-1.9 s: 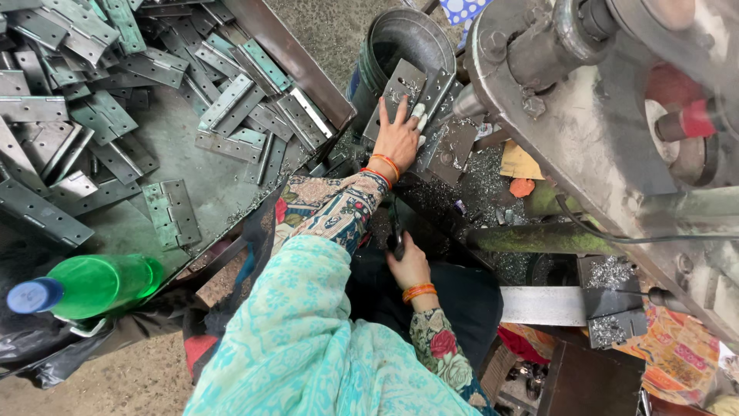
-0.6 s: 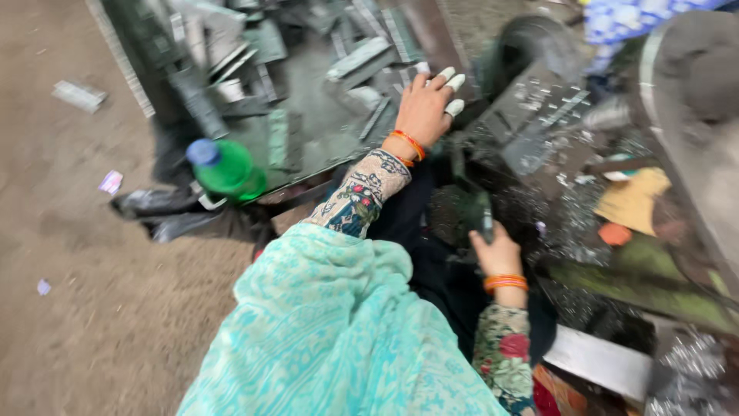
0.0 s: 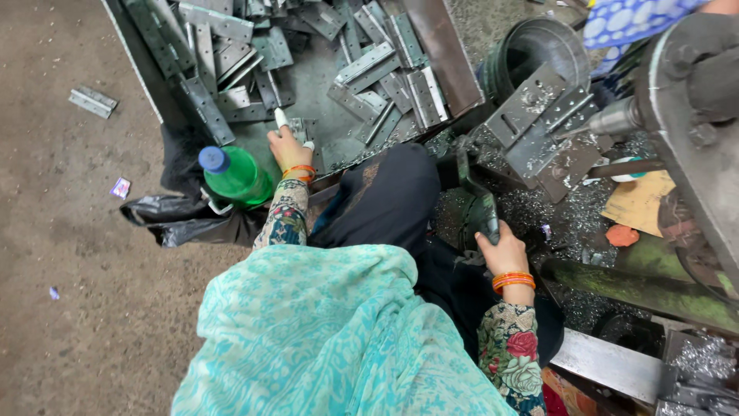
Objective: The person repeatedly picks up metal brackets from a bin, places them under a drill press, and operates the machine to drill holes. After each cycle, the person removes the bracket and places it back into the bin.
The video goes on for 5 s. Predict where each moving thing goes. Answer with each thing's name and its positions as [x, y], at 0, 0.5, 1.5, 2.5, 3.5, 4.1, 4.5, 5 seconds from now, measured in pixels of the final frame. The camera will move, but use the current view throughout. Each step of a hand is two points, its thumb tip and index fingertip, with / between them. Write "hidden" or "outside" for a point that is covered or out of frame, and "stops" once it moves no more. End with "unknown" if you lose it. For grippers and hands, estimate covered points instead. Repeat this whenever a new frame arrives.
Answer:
drill press lever handle: [488, 222] [489, 224] [487, 226] [465, 237] [464, 236] [477, 229] [488, 222] [476, 231]
metal hinge bracket: [299, 136] [354, 92] [549, 156] [552, 138] [556, 131] [560, 126] [564, 124] [565, 121]
left hand: [309, 146]/[286, 127] [355, 109]/[337, 81] [515, 184]/[527, 155] [506, 168]/[510, 157] [519, 157]/[517, 148] [514, 159]/[513, 151] [512, 158]/[517, 148] [514, 158]/[519, 148]
right hand: [478, 233]/[497, 220] [474, 236]/[494, 223] [474, 240]/[495, 223] [452, 245]/[475, 233] [453, 242]/[477, 230] [467, 239]/[489, 225] [475, 232]/[494, 219] [461, 242]/[481, 230]

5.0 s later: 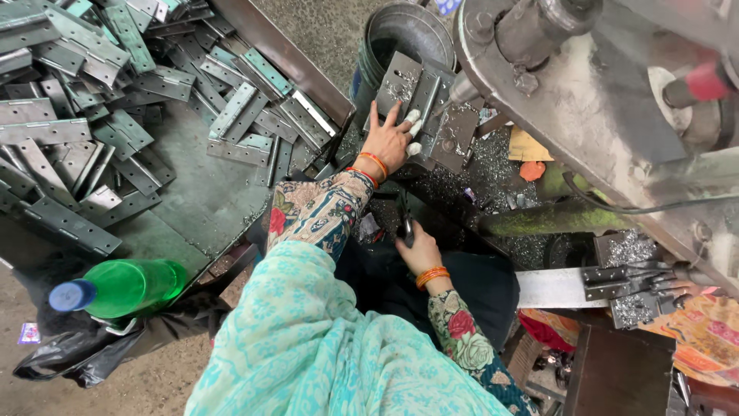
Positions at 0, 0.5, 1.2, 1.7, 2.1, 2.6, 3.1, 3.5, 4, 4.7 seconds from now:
drill press lever handle: [406, 226] [410, 220] [410, 215] [407, 231] [410, 217] [398, 233] [402, 227] [397, 236] [412, 221] [410, 209]
metal hinge bracket: [427, 104] [429, 104] [425, 108] [433, 106] [428, 106] [429, 104] [431, 94] [432, 98] [418, 138] [406, 149]
left hand: [407, 149]/[409, 137] [402, 147]/[403, 141] [406, 152]/[404, 141] [412, 148]/[411, 131] [411, 151]/[408, 134] [412, 151]/[412, 133] [410, 134]/[409, 125] [415, 131]/[416, 112] [398, 179]/[390, 171] [392, 159]/[392, 146]
right hand: [397, 242]/[411, 222] [401, 236]/[416, 214] [402, 230]/[417, 209] [397, 247]/[413, 224] [403, 233]/[416, 211] [391, 248]/[406, 224] [393, 246]/[409, 221] [388, 250]/[406, 226] [401, 235]/[415, 212] [398, 218]/[410, 206]

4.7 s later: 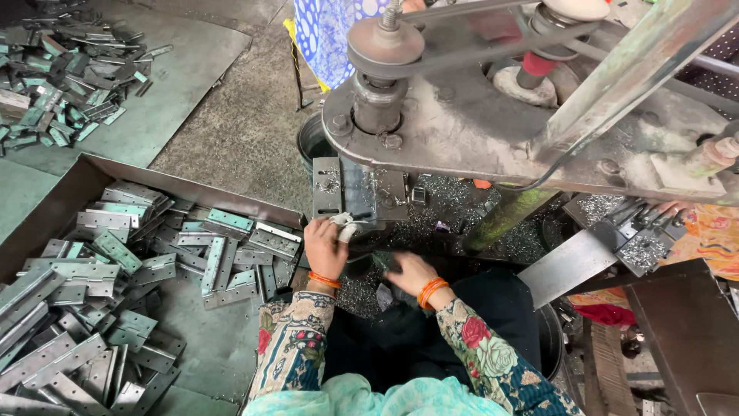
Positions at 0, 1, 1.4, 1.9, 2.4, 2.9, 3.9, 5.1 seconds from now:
drill press lever handle: [387, 262] [411, 286] [401, 281] [401, 273] [405, 292] [402, 287] [405, 287] [399, 296]
metal hinge bracket: [356, 218] [371, 208] [373, 201] [374, 199] [373, 192] [370, 189] [372, 184] [367, 166]
left hand: [348, 232]/[344, 222] [379, 241]/[367, 216] [374, 232]/[366, 216] [368, 230]/[366, 220] [370, 224]/[368, 217] [370, 215]/[366, 207] [373, 209]/[368, 204] [374, 201]/[365, 194]
right hand: [386, 274]/[393, 259] [386, 247]/[379, 222] [402, 302]/[409, 268] [399, 289]/[408, 264] [402, 309]/[414, 285] [402, 299]/[409, 272] [404, 303]/[410, 274] [399, 312]/[406, 280]

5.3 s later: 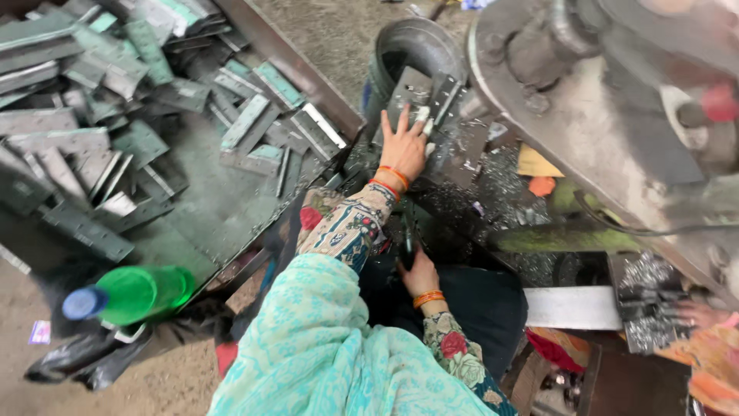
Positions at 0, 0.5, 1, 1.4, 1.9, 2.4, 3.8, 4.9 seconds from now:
drill press lever handle: [408, 248] [418, 228] [422, 228] [422, 228] [422, 231] [416, 229] [412, 248] [414, 245]
metal hinge bracket: [251, 159] [255, 157] [238, 161] [254, 209] [248, 223] [245, 194] [435, 132] [438, 127]
left hand: [433, 146]/[426, 131] [289, 173]/[284, 167] [285, 169]/[277, 153] [256, 220]/[243, 193] [249, 237]/[225, 200] [247, 204]/[233, 181] [426, 173]/[423, 164] [426, 155]/[423, 142]
right hand: [398, 260]/[415, 239] [410, 240]/[423, 219] [413, 240]/[427, 218] [415, 243]/[428, 221] [415, 246]/[428, 225] [410, 247]/[426, 223] [402, 260]/[424, 235] [404, 256]/[424, 231]

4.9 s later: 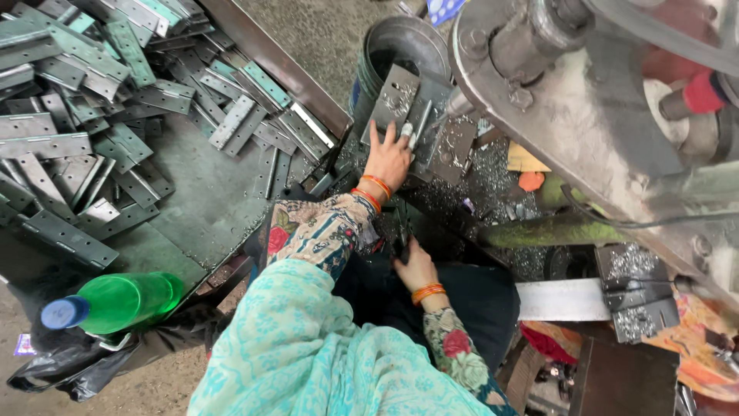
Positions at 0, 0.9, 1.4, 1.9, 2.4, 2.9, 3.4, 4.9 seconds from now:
drill press lever handle: [402, 243] [408, 230] [401, 243] [411, 224] [413, 223] [424, 248] [424, 248] [399, 246]
metal hinge bracket: [420, 125] [425, 116] [433, 97] [416, 137] [421, 147] [436, 157] [413, 147] [418, 124]
left hand: [410, 153]/[407, 140] [412, 152]/[407, 139] [422, 135]/[417, 122] [404, 180]/[395, 173] [408, 175]/[408, 166] [404, 144]/[404, 138] [408, 173]/[404, 153] [406, 153]/[401, 145]
right hand: [392, 254]/[411, 228] [400, 244]/[414, 224] [392, 256]/[408, 234] [405, 240]/[416, 224] [406, 238]/[418, 217] [449, 180]/[454, 173] [413, 191]/[413, 169] [386, 261]/[407, 237]

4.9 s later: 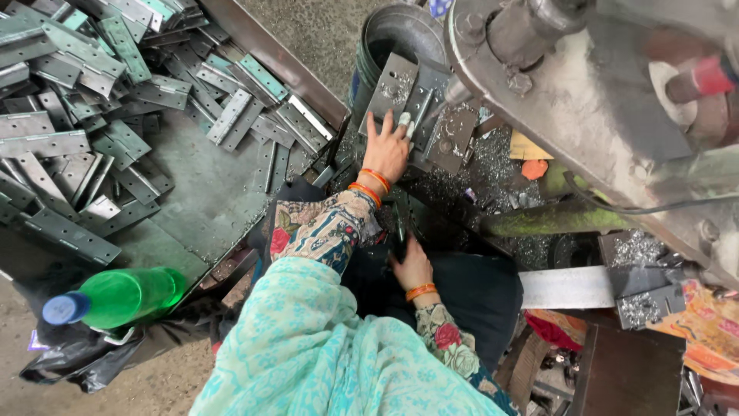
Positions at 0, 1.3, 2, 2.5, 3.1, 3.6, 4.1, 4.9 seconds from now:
drill press lever handle: [401, 240] [401, 245] [403, 237] [411, 223] stops
metal hinge bracket: [420, 116] [425, 108] [428, 94] stops
metal hinge bracket: [274, 168] [274, 168] [274, 168] [274, 168] [267, 167] [225, 207] [296, 135] [417, 155]
left hand: [408, 146]/[404, 138] [415, 146]/[411, 133] [419, 133]/[411, 123] [362, 126]/[353, 114] [265, 181]/[251, 160] [220, 214]/[191, 188] [287, 141]/[268, 106] [399, 191]/[397, 173]
right hand: [388, 255]/[409, 231] [391, 260]/[410, 230] [395, 253]/[413, 223] [407, 239]/[421, 216] [404, 231]/[419, 208] [406, 235]/[420, 211] [404, 238]/[419, 211] [404, 240]/[419, 211]

